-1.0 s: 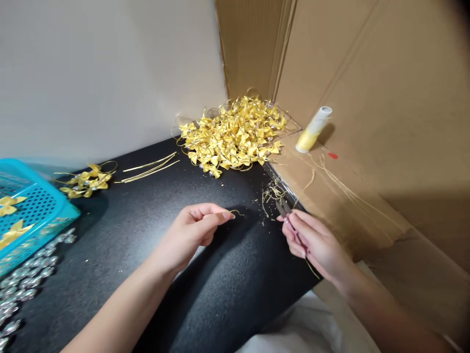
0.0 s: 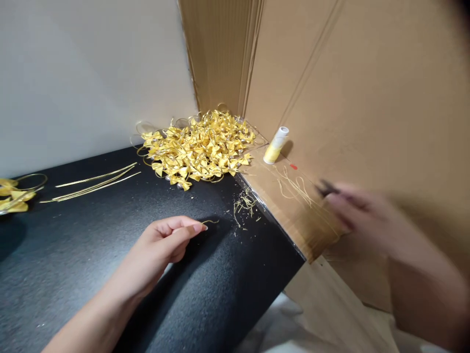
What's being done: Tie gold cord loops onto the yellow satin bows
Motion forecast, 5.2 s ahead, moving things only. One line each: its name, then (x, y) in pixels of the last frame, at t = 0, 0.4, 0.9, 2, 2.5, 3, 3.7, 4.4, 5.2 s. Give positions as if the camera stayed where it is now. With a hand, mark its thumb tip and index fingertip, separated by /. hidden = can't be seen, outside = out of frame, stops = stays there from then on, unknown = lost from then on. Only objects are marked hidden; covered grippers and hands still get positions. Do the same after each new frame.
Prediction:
pink thread snips: (330, 191) (229, 256) (228, 252) (230, 249) (259, 214) (281, 213) (235, 264) stops
short gold cord piece: (209, 222) (207, 225) (206, 230) (209, 231) (204, 231) (168, 205) (96, 279) (177, 260) (194, 249)
left hand: (204, 225)/(201, 237) (201, 229)/(199, 238) (201, 233)/(195, 246) (202, 236)/(196, 250) (200, 234)/(197, 245) (168, 213)/(170, 217) (100, 272)/(116, 268) outside outside
right hand: (308, 212)/(306, 228) (226, 237)/(220, 266) (225, 230)/(218, 251) (227, 230)/(222, 250) (259, 213)/(252, 217) (275, 209)/(276, 201) (108, 300)/(107, 308) (172, 247)/(175, 246) (194, 214)/(197, 210)

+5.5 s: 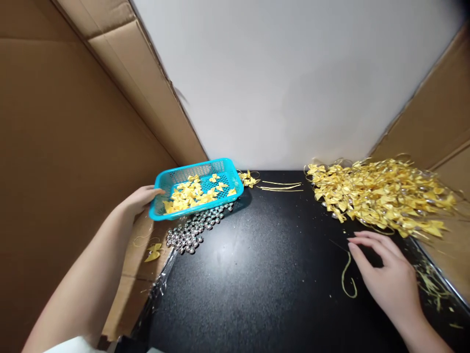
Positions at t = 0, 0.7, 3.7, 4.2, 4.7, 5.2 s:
turquoise plastic basket: (196, 188) (199, 180) (184, 193) stops
bunch of yellow satin bows: (188, 195) (224, 203) (283, 230) stops
left hand: (168, 190)/(160, 191) (164, 172)/(164, 165) unknown
right hand: (354, 244)/(351, 243) (357, 244)/(355, 244) (314, 257)/(315, 264) (312, 272)/(309, 262) (306, 263)/(309, 267) (307, 267)/(309, 269)

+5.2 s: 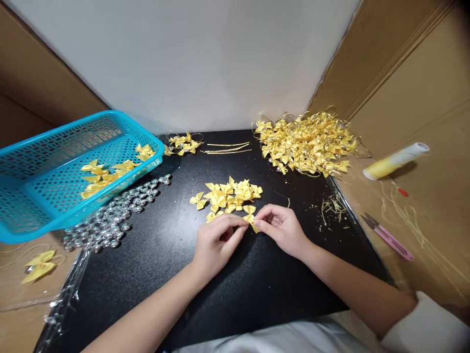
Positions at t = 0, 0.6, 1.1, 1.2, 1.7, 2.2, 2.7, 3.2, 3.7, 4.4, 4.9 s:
yellow satin bow: (250, 222) (252, 229) (251, 233) (251, 234) (252, 241) (250, 245) (248, 238) (244, 228) (247, 222) stops
left hand: (244, 228)/(246, 228) (247, 230)/(241, 235) (249, 233)/(244, 236) (248, 233)/(242, 238) (250, 239)/(240, 247) (248, 243)/(237, 249) (244, 231)/(238, 243) (250, 231)/(241, 226) (248, 226)/(235, 222) (250, 224)/(246, 234) (242, 220)/(245, 227)
right hand: (252, 224)/(255, 225) (252, 226)/(259, 225) (251, 231)/(257, 232) (250, 233)/(256, 235) (251, 236)/(256, 240) (252, 242)/(255, 242) (250, 236)/(255, 238) (248, 230)/(255, 227) (252, 226)/(260, 223) (254, 222)/(259, 218) (250, 228)/(257, 215)

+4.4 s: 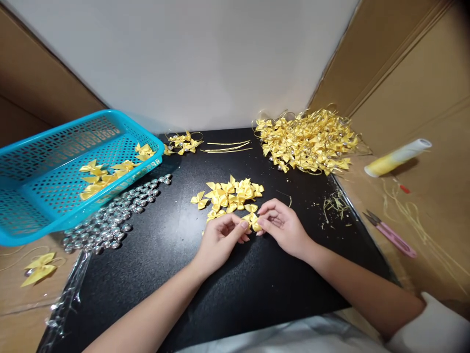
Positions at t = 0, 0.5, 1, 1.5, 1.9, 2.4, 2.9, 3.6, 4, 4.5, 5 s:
yellow satin bow: (251, 222) (250, 219) (248, 223) (207, 202) (150, 203) (163, 210) stops
yellow satin bow: (251, 209) (251, 209) (251, 209) (251, 209) (250, 219) (246, 227) (256, 236) (251, 232) (248, 233) (252, 252) (251, 250)
left hand: (253, 223)/(248, 233) (244, 219)/(247, 226) (246, 222)/(246, 223) (202, 195)/(205, 192) (159, 189)/(143, 182) (246, 229)/(249, 224) (249, 236)/(247, 238) (245, 232)/(243, 235) (244, 230)/(240, 235) (251, 241)/(239, 252) (252, 241)/(238, 250)
right hand: (256, 221)/(261, 217) (253, 227)/(259, 214) (259, 219)/(261, 214) (258, 222)/(255, 223) (258, 221)/(260, 222) (255, 229)/(257, 233) (257, 226)/(257, 231) (251, 233)/(257, 234) (250, 232)/(256, 234) (253, 243)/(265, 251) (253, 243)/(266, 249)

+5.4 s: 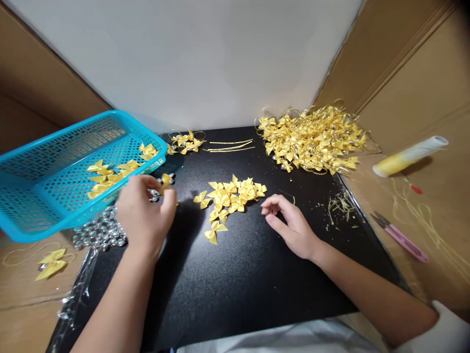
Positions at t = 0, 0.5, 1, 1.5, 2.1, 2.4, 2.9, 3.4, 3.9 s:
yellow satin bow: (166, 181) (154, 176) stops
yellow satin bow: (201, 199) (201, 203) (247, 222) (244, 234) (246, 236) (247, 235) (246, 236) (241, 217) hidden
left hand: (174, 192)/(168, 194) (204, 207)/(199, 206) (256, 232)/(247, 238) (239, 231)/(242, 225) (239, 237)/(242, 242) (245, 237)/(240, 241) (244, 238)/(243, 240) (242, 212)/(239, 217) (236, 118)/(222, 145)
right hand: (265, 218)/(262, 214) (264, 220)/(262, 217) (256, 230)/(250, 232) (251, 230)/(252, 225) (251, 234)/(256, 239) (250, 234)/(255, 239) (253, 234)/(252, 239) (251, 212)/(255, 222) (253, 111)/(264, 145)

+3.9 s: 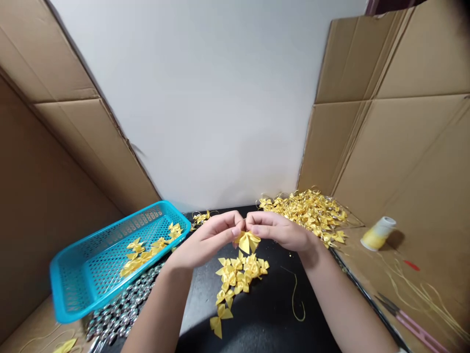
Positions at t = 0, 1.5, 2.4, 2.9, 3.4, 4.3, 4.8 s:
yellow satin bow: (248, 240) (246, 230) (248, 244) (248, 254) (195, 248) (193, 276) hidden
yellow satin bow: (220, 320) (220, 320) (220, 320) (220, 320) (220, 320) (215, 307) (246, 235)
left hand: (243, 227)/(236, 237) (242, 230)/(244, 235) (249, 242)/(242, 247) (247, 245)/(238, 246) (198, 247)/(197, 252) (214, 308)/(212, 314) (244, 233)/(244, 233)
right hand: (248, 231)/(256, 237) (251, 232)/(253, 232) (249, 248)/(259, 250) (250, 255)/(262, 251) (248, 239)/(244, 234) (224, 303)/(218, 290) (248, 235)/(250, 234)

